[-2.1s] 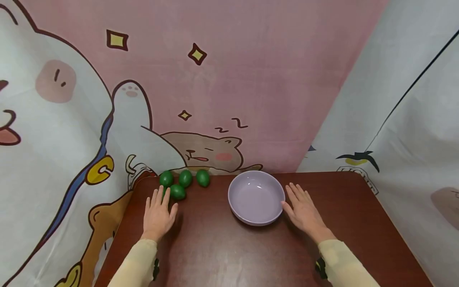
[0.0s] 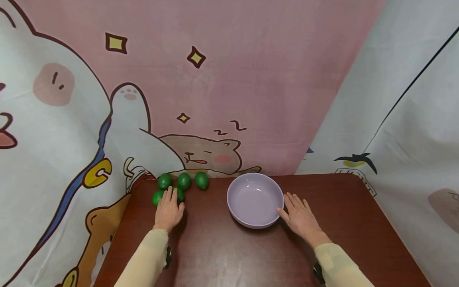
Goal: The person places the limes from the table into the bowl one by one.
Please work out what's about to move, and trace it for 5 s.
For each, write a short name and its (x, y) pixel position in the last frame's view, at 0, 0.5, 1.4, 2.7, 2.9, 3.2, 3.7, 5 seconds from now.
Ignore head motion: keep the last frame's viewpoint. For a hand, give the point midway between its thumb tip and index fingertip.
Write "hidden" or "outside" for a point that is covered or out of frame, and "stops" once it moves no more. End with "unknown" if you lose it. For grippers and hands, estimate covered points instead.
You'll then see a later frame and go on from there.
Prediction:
green lime: (176, 195) (176, 195) (180, 198) (186, 206) (188, 207) (188, 207) (192, 206) (209, 196)
left hand: (183, 196) (182, 194) (185, 197) (194, 204) (194, 204) (194, 205) (199, 205) (216, 196)

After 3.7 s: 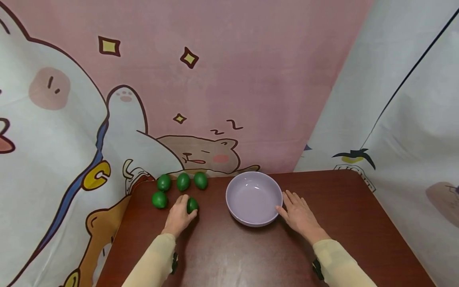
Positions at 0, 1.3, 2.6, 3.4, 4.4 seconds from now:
green lime: (191, 206) (208, 195) (223, 193) (233, 195) (239, 201)
left hand: (198, 205) (215, 195) (231, 194) (240, 196) (246, 202)

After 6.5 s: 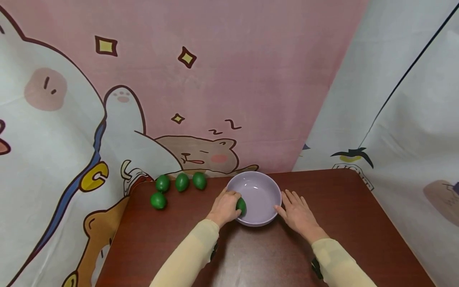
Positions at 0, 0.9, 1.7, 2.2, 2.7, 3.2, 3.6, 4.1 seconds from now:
left hand: (245, 205) (244, 202) (238, 201) (231, 200) (223, 201) (213, 202) (207, 202) (198, 202)

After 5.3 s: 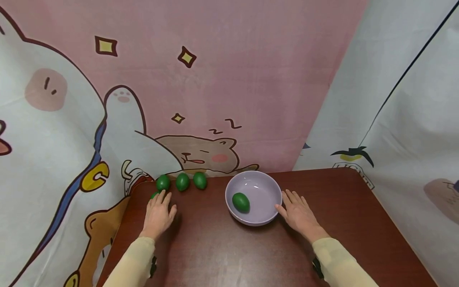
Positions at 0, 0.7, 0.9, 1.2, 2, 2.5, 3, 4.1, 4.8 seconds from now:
green lime: (157, 199) (157, 199) (157, 199) (157, 199) (161, 200) (162, 202) (166, 204) (170, 208) (172, 209)
left hand: (177, 200) (169, 199) (167, 199) (164, 200) (164, 201) (167, 203) (171, 205) (175, 208) (177, 208)

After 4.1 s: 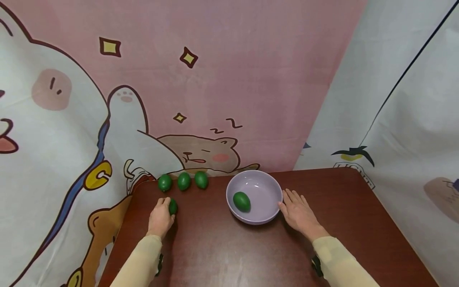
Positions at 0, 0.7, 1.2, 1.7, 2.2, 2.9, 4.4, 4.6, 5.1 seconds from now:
green lime: (171, 206) (173, 208) (175, 209) (174, 209) (178, 206) (188, 201) (210, 195) (214, 195) (225, 194)
left hand: (177, 207) (179, 207) (179, 209) (180, 209) (184, 205) (195, 200) (217, 194) (221, 193) (232, 193)

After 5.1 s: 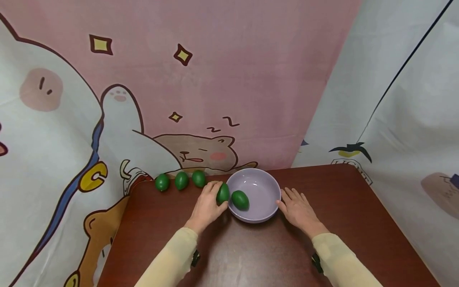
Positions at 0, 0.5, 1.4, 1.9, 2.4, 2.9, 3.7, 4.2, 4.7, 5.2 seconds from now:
green lime: (240, 200) (240, 200) (240, 200) (242, 198) (244, 196) (245, 194) stops
green lime: (223, 193) (230, 195) (238, 199) (242, 202) stops
left hand: (230, 192) (237, 194) (246, 199) (249, 202) stops

